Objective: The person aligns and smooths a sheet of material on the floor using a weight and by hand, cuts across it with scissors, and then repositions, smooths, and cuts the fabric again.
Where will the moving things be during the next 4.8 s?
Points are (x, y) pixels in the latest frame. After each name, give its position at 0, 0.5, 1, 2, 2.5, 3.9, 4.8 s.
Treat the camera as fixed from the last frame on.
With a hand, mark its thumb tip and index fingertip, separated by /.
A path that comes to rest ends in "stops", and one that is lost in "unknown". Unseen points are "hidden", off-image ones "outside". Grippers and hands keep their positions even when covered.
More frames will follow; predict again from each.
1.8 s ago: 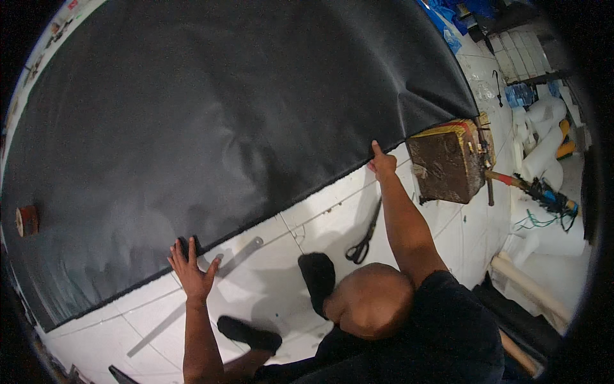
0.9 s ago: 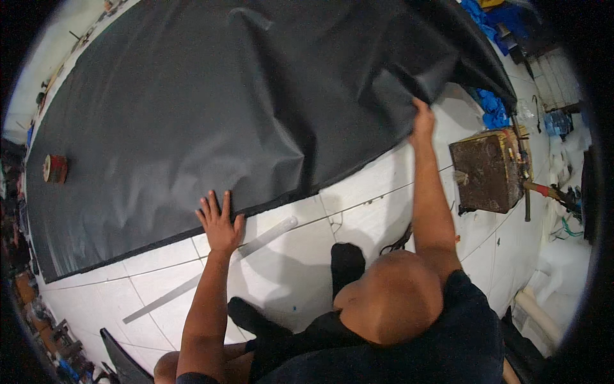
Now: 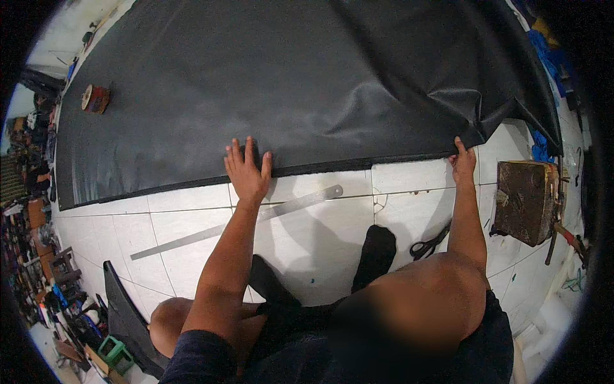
black leatherette sheet: (288, 86) (308, 60) (333, 67) (334, 102) (333, 111) (315, 2) outside
left hand: (276, 160)/(252, 140) (273, 162)/(246, 143) (271, 155)/(243, 136) (317, 87)/(293, 68) (295, 115)/(275, 92) (325, 37)/(301, 25) (337, 52)/(308, 40)
right hand: (453, 137)/(454, 142) (467, 114)/(482, 120) (399, 63)/(415, 53) (373, 154)/(383, 126) (379, 159)/(392, 131) (387, 130)/(393, 116) outside

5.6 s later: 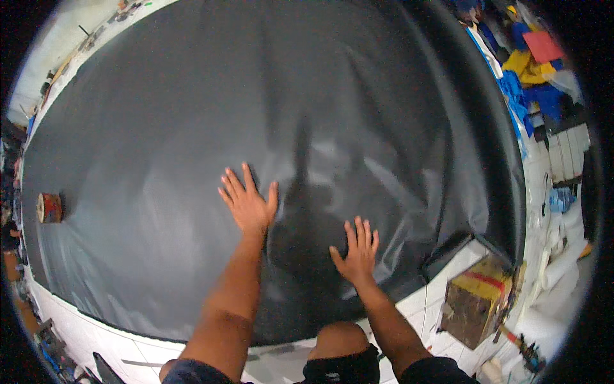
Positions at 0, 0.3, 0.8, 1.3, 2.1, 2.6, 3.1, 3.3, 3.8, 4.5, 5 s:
black leatherette sheet: (283, 168) (289, 234) (272, 304) (272, 304) (272, 304) (283, 298) (276, 296) (275, 293) (270, 281) (271, 272) (260, 162)
black tailor scissors: (371, 366) (371, 366) (371, 366) (384, 358) (325, 364) (326, 360) (322, 355) (319, 352) (314, 344) (312, 331) (310, 311)
left hand: (274, 186)/(242, 167) (251, 196)/(230, 176) (296, 335)/(300, 324) (307, 326)/(310, 315) (306, 330)/(309, 323) (306, 331)/(311, 321) (305, 334)/(309, 320) (305, 335)/(308, 319) (302, 337)/(305, 321) (302, 340)/(306, 322) (323, 342)/(317, 316)
right hand: (333, 250)/(350, 225) (331, 243)/(347, 218) (359, 342)/(370, 339) (366, 358)/(378, 355) (321, 358)/(323, 357) (316, 352)/(321, 353) (314, 345)/(317, 345) (311, 340)/(315, 341) (307, 326)/(308, 327) (300, 304)/(307, 313) (298, 282)/(304, 293)

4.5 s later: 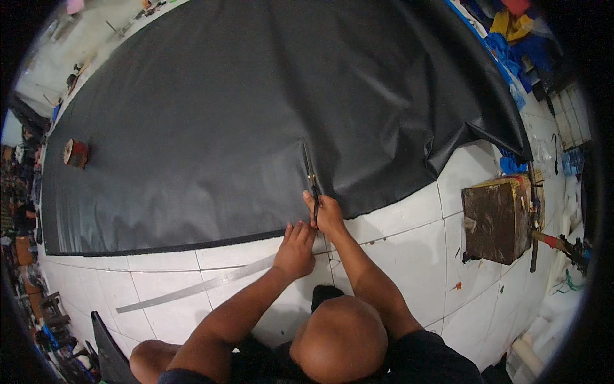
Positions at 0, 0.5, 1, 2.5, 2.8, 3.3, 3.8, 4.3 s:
black tailor scissors: (312, 182) (308, 153) (305, 136) (290, 64) (286, 63) (284, 62) (278, 30) (274, 14)
left hand: (309, 255)/(313, 226) (332, 254)/(325, 217) (328, 254)/(326, 227) (329, 205)/(314, 174) (305, 126)/(283, 103) (303, 137)/(286, 115) (307, 142)/(293, 124) (309, 143)/(294, 127)
right hand: (304, 190)/(313, 208) (302, 162)/(309, 180) (301, 146)/(305, 165) (279, 68)/(286, 82) (279, 70)/(284, 86) (278, 80)/(286, 94) (273, 42)/(280, 53) (267, 21)/(274, 32)

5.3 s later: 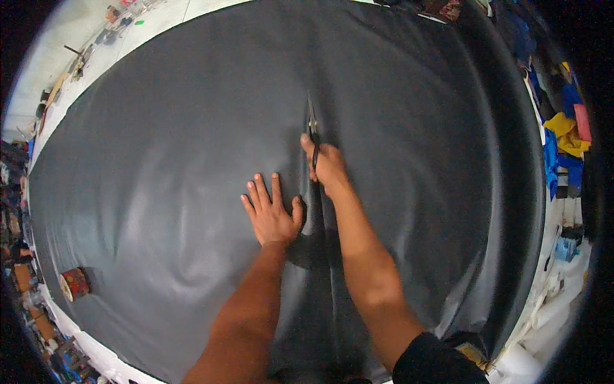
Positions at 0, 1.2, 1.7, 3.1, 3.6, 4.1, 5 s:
black leatherette sheet: (293, 187) (293, 187) (293, 187) (293, 187) (293, 187) (293, 187) (480, 218)
black tailor scissors: (313, 130) (297, 27) (306, 9) (402, 356) outside outside outside
left hand: (294, 199)/(273, 175) (301, 222)/(279, 197) (307, 218)/(285, 194) outside outside outside outside
right hand: (303, 134)/(313, 159) (287, 32)/(296, 49) (295, 19)/(301, 36) (383, 352)/(394, 343) outside outside (484, 368)/(474, 360)

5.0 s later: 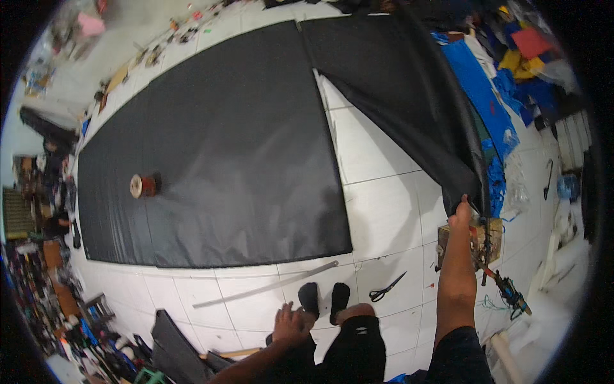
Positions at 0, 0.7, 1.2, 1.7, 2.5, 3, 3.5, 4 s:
black leatherette sheet: (408, 96) (436, 87) (419, 51) (368, 29) (235, 95) (188, 101) (250, 149) (250, 149)
left hand: (309, 326)/(300, 308) (404, 77)/(403, 105) (369, 128)/(375, 118) (276, 26)/(287, 34) (149, 72)/(155, 74) (126, 103)/(125, 106) (100, 131)/(102, 134) (81, 151)/(86, 148)
right hand: (464, 193)/(458, 200) (488, 242)/(494, 229) (401, 108)/(443, 113) (276, 170)/(297, 160) (129, 214)/(134, 215) (121, 228)/(132, 238) (107, 207)/(114, 212) (86, 227)/(91, 231)

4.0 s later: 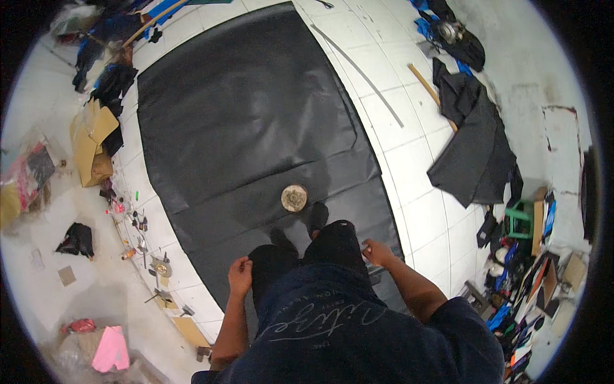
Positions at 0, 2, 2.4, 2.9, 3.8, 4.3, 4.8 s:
black leatherette sheet: (254, 120) (265, 131) (254, 137) (250, 139) (272, 139) (274, 138) (277, 134)
red cylindrical weight: (294, 198) (294, 198) (294, 198) (294, 193) (312, 225) stops
left hand: (248, 262)/(244, 259) (249, 203)/(242, 193) (255, 208)/(245, 200) (240, 205)/(229, 208) (241, 208)/(229, 208) (228, 208)/(227, 212) (224, 211)/(224, 212)
right hand: (361, 252)/(364, 244) (342, 174)/(343, 163) (334, 173)/(339, 162) (291, 199)/(291, 189) (310, 232)/(312, 225) (361, 163)/(368, 171) (371, 148)/(376, 147)

